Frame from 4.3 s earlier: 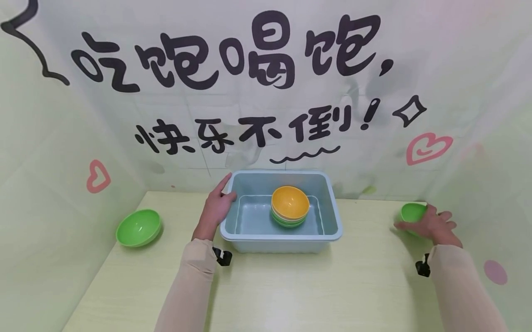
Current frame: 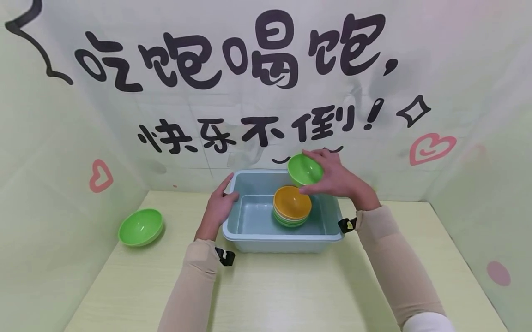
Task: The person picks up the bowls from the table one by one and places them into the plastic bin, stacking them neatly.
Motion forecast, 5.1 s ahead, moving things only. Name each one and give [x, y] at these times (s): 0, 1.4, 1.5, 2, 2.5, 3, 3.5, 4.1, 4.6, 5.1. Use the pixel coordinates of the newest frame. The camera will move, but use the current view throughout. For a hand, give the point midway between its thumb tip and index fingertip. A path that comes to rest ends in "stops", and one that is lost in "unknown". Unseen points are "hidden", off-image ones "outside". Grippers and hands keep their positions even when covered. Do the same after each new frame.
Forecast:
green plastic bowl: [306, 171] [289, 190] [289, 191] [290, 197] [291, 199] stops
left hand: [227, 183] [227, 183] [227, 183] [227, 183] [227, 183] [227, 182] [228, 182] [228, 181] [214, 185] [198, 185]
right hand: [294, 172] [277, 191] [277, 192] [279, 198] [280, 201] [280, 202] [279, 201] [277, 199] [277, 192] [287, 164]

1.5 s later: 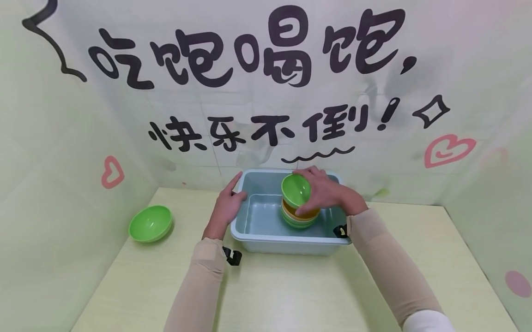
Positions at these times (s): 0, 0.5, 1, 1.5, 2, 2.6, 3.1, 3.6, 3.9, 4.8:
green plastic bowl: [298, 191] [299, 197] [299, 199] stops
left hand: [235, 182] [236, 182] [235, 181] [235, 181] [236, 181] [237, 180] [223, 184] [206, 183] [194, 184] [153, 201]
right hand: [286, 192] [288, 198] [289, 201] [289, 202] [288, 202] [286, 199] [286, 191] [297, 164] [312, 160] [335, 183]

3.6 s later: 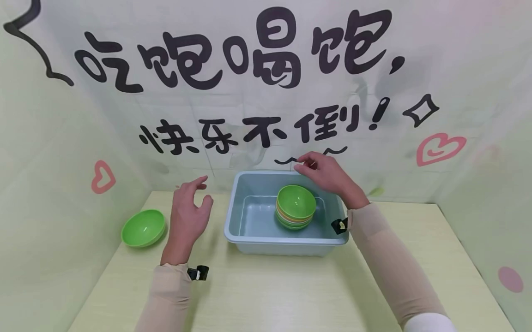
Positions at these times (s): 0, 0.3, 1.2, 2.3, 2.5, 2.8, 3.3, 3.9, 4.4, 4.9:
green plastic bowl: [144, 229] [144, 229] [144, 229] [144, 229] [144, 229] [144, 229] [146, 226] [145, 227] [144, 213] [155, 192]
left hand: [199, 186] [187, 188] [145, 205] [145, 212] [148, 213] [146, 215] [145, 218] [144, 219] [143, 204] [154, 184]
right hand: [290, 165] [305, 161] [328, 184] stops

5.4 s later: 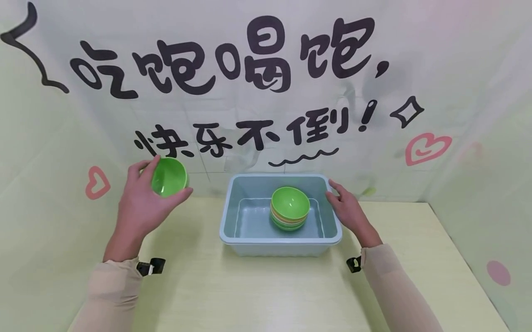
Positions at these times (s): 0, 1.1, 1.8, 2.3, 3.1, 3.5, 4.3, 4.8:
green plastic bowl: [167, 177] [241, 165] [270, 173] [278, 171] [287, 176] [291, 178] [295, 192] [296, 196]
left hand: [168, 170] [242, 162] [273, 172] [279, 170] [288, 176] [292, 178] [296, 191] [297, 197]

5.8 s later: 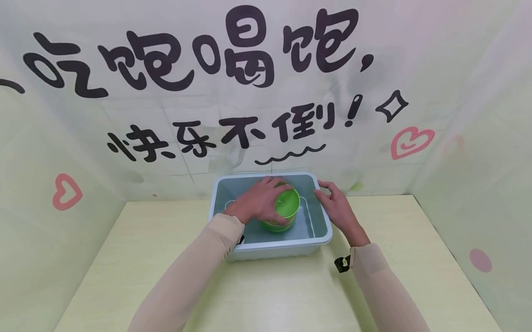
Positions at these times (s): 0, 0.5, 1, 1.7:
left hand: [284, 205] [285, 207] [286, 204] [274, 163]

